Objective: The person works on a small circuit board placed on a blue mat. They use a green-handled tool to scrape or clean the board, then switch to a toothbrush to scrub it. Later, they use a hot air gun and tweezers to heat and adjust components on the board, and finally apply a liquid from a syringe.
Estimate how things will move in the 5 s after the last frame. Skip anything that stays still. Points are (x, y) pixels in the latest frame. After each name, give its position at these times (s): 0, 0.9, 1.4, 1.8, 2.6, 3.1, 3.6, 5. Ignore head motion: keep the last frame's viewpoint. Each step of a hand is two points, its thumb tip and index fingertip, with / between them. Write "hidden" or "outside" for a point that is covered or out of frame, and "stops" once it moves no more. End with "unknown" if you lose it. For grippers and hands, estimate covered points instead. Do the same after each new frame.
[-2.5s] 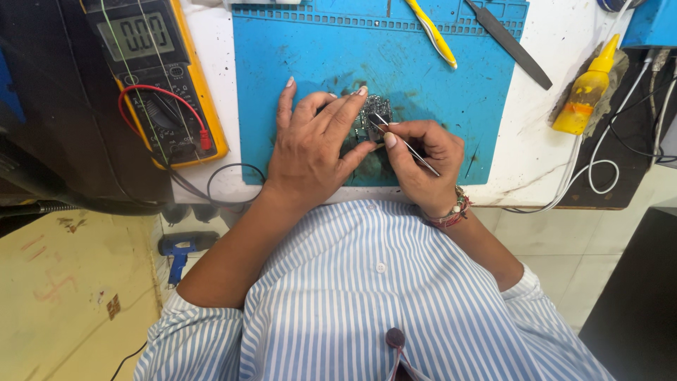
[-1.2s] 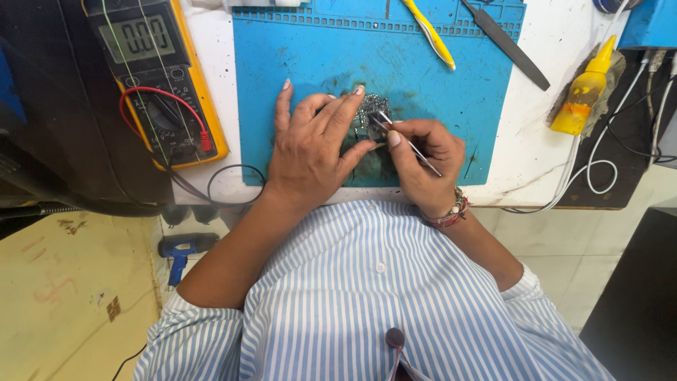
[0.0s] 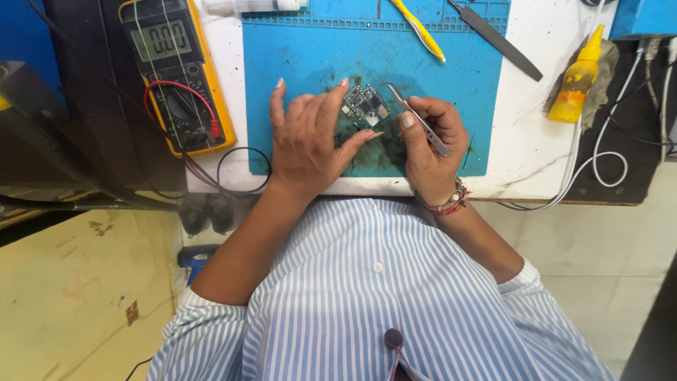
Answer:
small green circuit board: (365, 106) (368, 92) (368, 92) (368, 92) (368, 92) (368, 92) (365, 95) (363, 94)
metal tweezers: (419, 121) (422, 117) (427, 110) (426, 122) (268, 144) (429, 91) (398, 72) (400, 136)
black and yellow hot air gun: (36, 143) (36, 143) (41, 137) (32, 119) (275, 146) (210, 142) (234, 115) (264, 110)
left hand: (371, 135)/(343, 82) (345, 133)/(329, 93) (87, 159)/(80, 157) (111, 163)/(87, 168) (285, 217)/(259, 152) (210, 134)/(179, 133) (244, 88)/(233, 90) (268, 78)/(265, 92)
right hand: (408, 117)/(413, 104) (415, 116)/(422, 103) (416, 110)/(418, 89) (399, 141)/(395, 131) (268, 176)/(254, 154) (374, 112)/(411, 75) (363, 123)/(382, 66) (387, 137)/(392, 126)

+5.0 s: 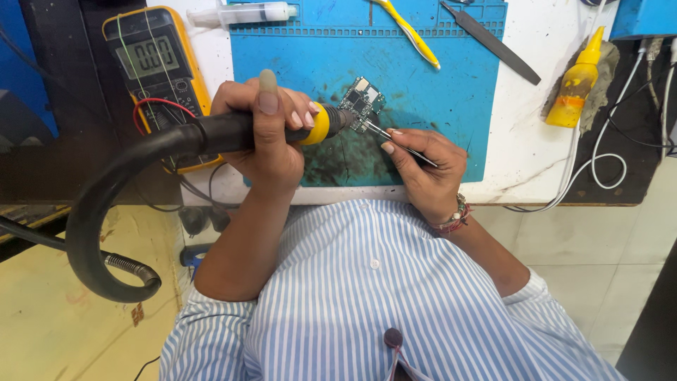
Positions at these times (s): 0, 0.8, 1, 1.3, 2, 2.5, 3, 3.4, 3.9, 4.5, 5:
metal tweezers: (402, 144) (401, 143) (402, 143) (401, 144) (402, 142) (409, 140) (412, 138) (411, 139) (409, 141) (413, 141) (422, 137)
right hand: (390, 145)/(394, 135) (389, 143)/(393, 133) (390, 143)/(393, 132) (390, 143)/(394, 133) (391, 143)/(395, 130) (397, 141)/(401, 129) (401, 139)/(407, 127) (402, 140)/(405, 129) (401, 142)/(404, 132) (406, 140)/(409, 133) (411, 133)/(415, 131)

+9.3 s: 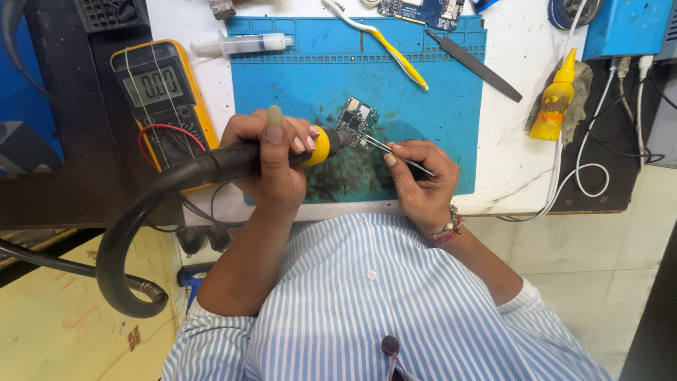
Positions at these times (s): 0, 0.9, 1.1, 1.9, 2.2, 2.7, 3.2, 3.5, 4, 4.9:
metal tweezers: (400, 156) (397, 157) (397, 157) (405, 155) (432, 143) (435, 140) (434, 139) (432, 140) (410, 162) (399, 151)
black and yellow hot air gun: (272, 156) (271, 155) (272, 155) (267, 158) (242, 186) (99, 183) outside (18, 185) (49, 184) (49, 184)
left hand: (274, 126)/(272, 136) (273, 126)/(272, 137) (273, 127)/(272, 137) (268, 130)/(267, 139) (220, 174)/(229, 177) outside/(6, 283) outside/(38, 183) (6, 219)/(61, 192) (333, 169)/(320, 145) (354, 155)/(332, 116)
right hand: (391, 156)/(395, 150) (388, 158)/(392, 152) (388, 158)/(392, 152) (396, 156)/(400, 150) (422, 143)/(427, 137) (424, 141)/(432, 133) (426, 142)/(434, 134) (425, 142)/(431, 132) (400, 157)/(407, 154) (391, 150)/(393, 142)

